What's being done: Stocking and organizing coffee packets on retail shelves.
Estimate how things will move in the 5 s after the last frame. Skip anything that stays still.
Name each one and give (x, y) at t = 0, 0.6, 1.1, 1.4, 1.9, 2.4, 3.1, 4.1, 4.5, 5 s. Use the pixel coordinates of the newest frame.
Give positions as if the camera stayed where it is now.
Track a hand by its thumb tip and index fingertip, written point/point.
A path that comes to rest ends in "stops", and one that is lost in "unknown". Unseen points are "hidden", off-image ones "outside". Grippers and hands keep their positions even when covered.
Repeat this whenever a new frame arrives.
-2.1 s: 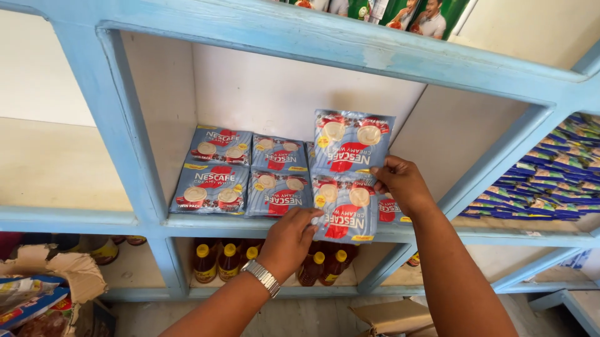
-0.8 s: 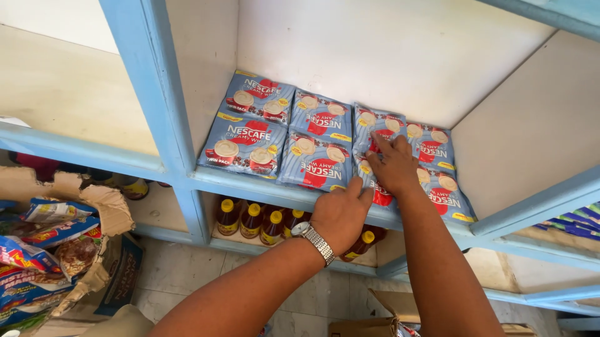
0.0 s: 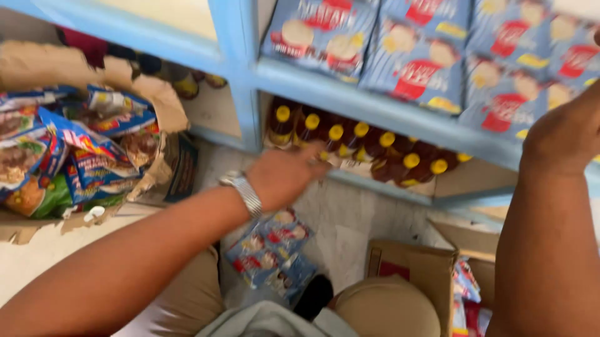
blue Nescafe twin sachet strip: (269, 245) (274, 240) (278, 242) (256, 230) (336, 192) (317, 152) (344, 139) (354, 146) (425, 74) outside
left hand: (300, 181)/(326, 169) (271, 188)/(286, 176) (265, 195)/(278, 186) (273, 193)/(285, 185) (261, 170)/(272, 154) (276, 167)/(295, 148) (272, 172)/(289, 145) (288, 180)/(309, 146) (328, 144)/(344, 113) (401, 70)/outside
right hand: outside/(579, 64) (264, 252)/(253, 229) (277, 213)/(276, 204) (272, 227)/(266, 211) (380, 183)/(369, 171) (364, 145)/(366, 122) (392, 146)/(397, 124) (414, 135)/(411, 134) (491, 71)/(493, 78) outside

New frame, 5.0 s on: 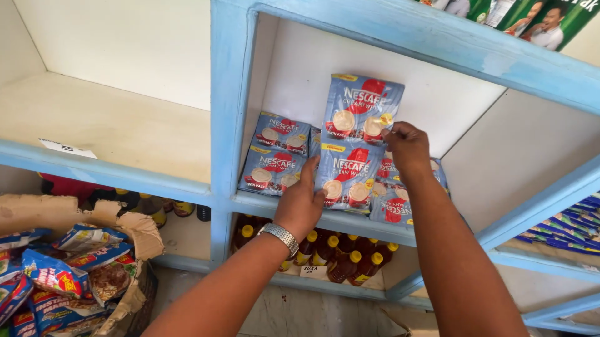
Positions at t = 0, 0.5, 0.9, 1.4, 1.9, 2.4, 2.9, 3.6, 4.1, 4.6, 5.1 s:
blue Nescafe twin sachet strip: (354, 145) (338, 167) (333, 166) stops
blue Nescafe twin sachet strip: outside outside outside outside outside outside (269, 291) (188, 301) (256, 270) (272, 272) (231, 298)
torn red paper wrapper: hidden hidden hidden hidden hidden hidden hidden hidden (277, 304) (302, 310) (258, 318)
left hand: (324, 193)/(314, 156) (323, 197)/(324, 185) (320, 199)/(322, 189) (297, 228)/(304, 219) (278, 267)/(286, 261) (269, 277)/(273, 270) (260, 279)/(269, 271) (263, 266)/(284, 254) (266, 297)/(282, 247) (284, 289)/(289, 276) (279, 307)/(274, 298)
right hand: (382, 131)/(385, 135) (359, 156)/(364, 153) (321, 161)/(326, 144) (336, 158)/(332, 153) outside/(260, 333) outside (268, 313)/(267, 312) (276, 298)/(275, 291) (355, 253)/(354, 237) (359, 255)/(362, 237) (341, 273)/(343, 263)

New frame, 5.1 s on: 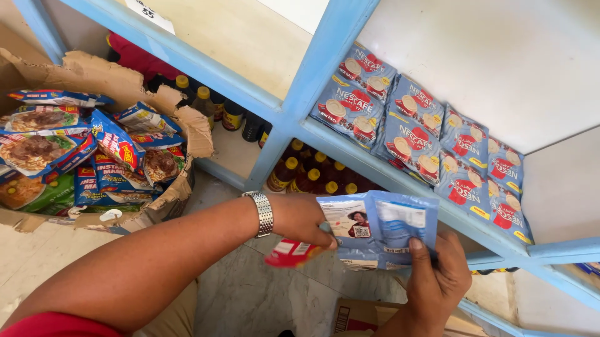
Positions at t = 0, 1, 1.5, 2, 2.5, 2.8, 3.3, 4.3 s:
blue Nescafe twin sachet strip: (380, 229) (441, 266) (428, 254) (330, 284) (338, 284) (406, 285) (563, 232) (509, 186)
torn red paper wrapper: (292, 252) (262, 255) stops
left hand: (334, 250)/(324, 240) (341, 259)/(351, 248) (346, 251)/(361, 228) (339, 258)/(341, 248) (343, 262)/(348, 252) (358, 275)/(366, 268) (472, 237)/(485, 224) (319, 242)/(326, 240)
right hand: (410, 241)/(416, 232) (426, 237)/(418, 233) unknown

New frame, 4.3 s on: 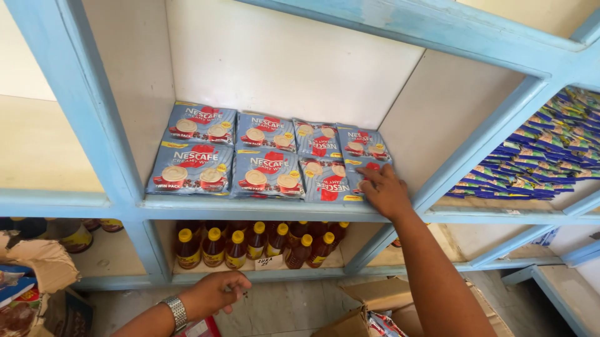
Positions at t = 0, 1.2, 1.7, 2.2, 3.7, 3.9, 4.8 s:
bundle of blue Nescafe sachets: hidden hidden outside outside (339, 314) (282, 296) (265, 283)
red and yellow SAVE P20 band: hidden hidden outside outside (339, 327) (285, 302) (263, 312)
left hand: (239, 296)/(248, 289) (227, 336)/(238, 324) (213, 326)/(227, 316) (202, 334)/(225, 317) outside/(268, 306) (242, 322)/(255, 277) (246, 311)/(254, 285)
right hand: (363, 184)/(360, 170) (377, 193)/(373, 182) (370, 216)/(379, 193) (411, 333)/(408, 319) (358, 336)/(368, 297) (304, 311)/(314, 276) (271, 272)/(269, 261)

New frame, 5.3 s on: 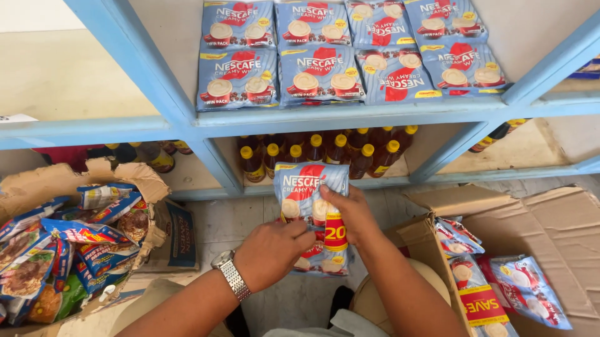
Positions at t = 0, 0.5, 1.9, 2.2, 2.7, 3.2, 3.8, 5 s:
bundle of blue Nescafe sachets: (313, 218) (360, 239) (341, 210) (377, 229) (362, 223) (308, 252) (317, 239) (319, 201)
red and yellow SAVE P20 band: (333, 231) (285, 211) (287, 189) (311, 211) (376, 229) (324, 223) (304, 205) (233, 157)
left hand: (300, 252)/(304, 243) (238, 184)/(243, 189) (287, 226)/(284, 179) (291, 243)/(291, 180) (295, 251)/(314, 199) (293, 223)/(295, 207) (283, 203)/(282, 190) (207, 156)/(208, 152)
right hand: (325, 187)/(319, 185) (398, 185)/(360, 171) (393, 176)/(360, 159) (386, 171)/(354, 155) (380, 199)/(354, 184) (393, 220)/(368, 202) (372, 178)/(347, 162) (340, 203)/(344, 171)

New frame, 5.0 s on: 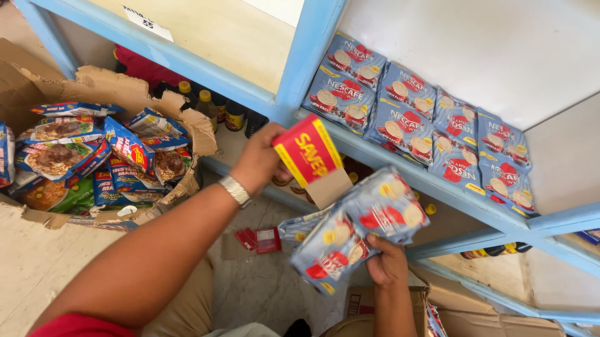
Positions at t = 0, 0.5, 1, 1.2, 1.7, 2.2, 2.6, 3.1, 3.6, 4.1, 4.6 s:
bundle of blue Nescafe sachets: (356, 229) (364, 256) (379, 252) (394, 250) (378, 239) (365, 239) (336, 251) (319, 251) (311, 259) (316, 257) (363, 232)
red and yellow SAVE P20 band: (312, 159) (316, 160) (318, 162) (364, 195) (372, 226) (353, 185) (320, 167) (338, 188) (340, 210) (296, 232) (258, 225)
left hand: (294, 148)/(296, 146) (288, 139)/(290, 139) (298, 140)/(303, 135) (333, 204)/(342, 176) (341, 247)/(363, 192) (340, 213)/(353, 197) (337, 216)/(344, 199) (335, 223)/(347, 209) (313, 196)/(327, 183) (299, 185)/(305, 179) (261, 178)/(266, 176)
right hand: (371, 239)/(381, 215) (387, 270)/(391, 243) (377, 298)/(376, 273) (381, 301)/(377, 275) (415, 267)/(397, 233) (397, 236)/(389, 213) (391, 230)/(367, 211) (367, 237)/(341, 221) (345, 238)/(341, 224) (333, 253)/(328, 234) (384, 248)/(377, 217)

